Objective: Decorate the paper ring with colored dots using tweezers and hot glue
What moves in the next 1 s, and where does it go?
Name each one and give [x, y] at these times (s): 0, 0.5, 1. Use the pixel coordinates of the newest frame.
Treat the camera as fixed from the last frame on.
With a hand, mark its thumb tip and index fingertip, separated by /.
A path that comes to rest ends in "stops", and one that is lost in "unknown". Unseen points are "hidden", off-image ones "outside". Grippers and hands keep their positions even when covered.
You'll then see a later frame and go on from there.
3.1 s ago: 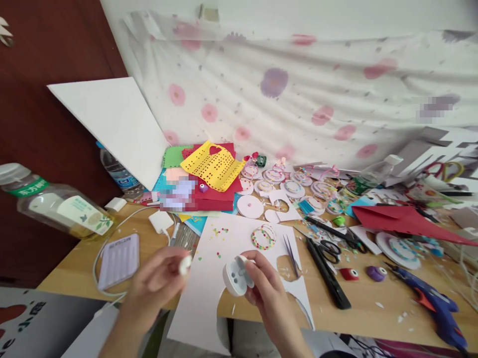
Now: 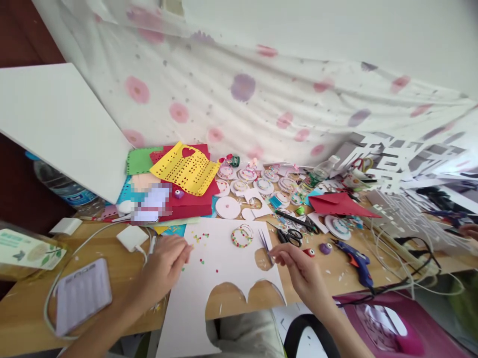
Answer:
right hand: [283, 252]/[272, 258] [284, 232]/[274, 236] [265, 233]/[261, 233]

